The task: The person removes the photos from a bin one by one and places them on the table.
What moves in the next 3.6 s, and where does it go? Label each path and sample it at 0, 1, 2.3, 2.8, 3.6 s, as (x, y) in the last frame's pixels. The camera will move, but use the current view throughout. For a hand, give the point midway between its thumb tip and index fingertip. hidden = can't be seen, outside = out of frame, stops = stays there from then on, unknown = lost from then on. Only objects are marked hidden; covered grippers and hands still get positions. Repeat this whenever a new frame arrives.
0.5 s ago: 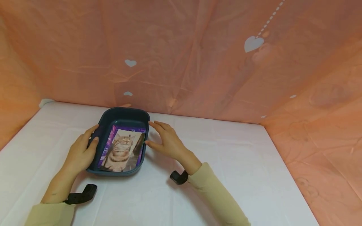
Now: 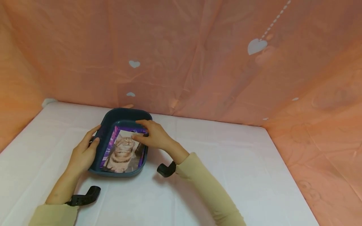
ginger tabby cat photo: (125, 151) (124, 152) (122, 149) (119, 145) (137, 137)
right hand: (132, 129) (119, 130) (121, 130) (124, 124) (143, 117)

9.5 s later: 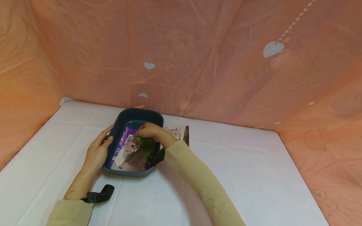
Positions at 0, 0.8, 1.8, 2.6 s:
kitten photo with green background: (134, 154) (132, 155) (125, 162) (123, 161)
right hand: (131, 137) (133, 138) (129, 147) (129, 145)

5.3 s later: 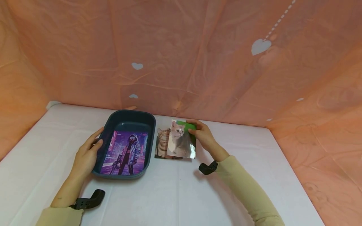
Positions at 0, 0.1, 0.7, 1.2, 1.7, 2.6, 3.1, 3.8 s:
kitten photo with green background: (182, 139) (184, 141) (196, 141) stops
right hand: (185, 126) (187, 127) (197, 128) (199, 130) (204, 129) (180, 120) (155, 115) (131, 117)

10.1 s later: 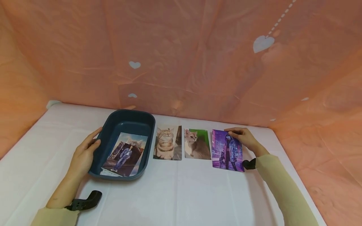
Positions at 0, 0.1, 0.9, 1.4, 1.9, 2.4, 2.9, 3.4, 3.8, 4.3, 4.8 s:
right hand: (225, 131) (225, 131) (227, 127) (217, 124) (199, 127) (184, 131) (167, 134) (146, 139) (135, 139) (125, 141) (122, 144)

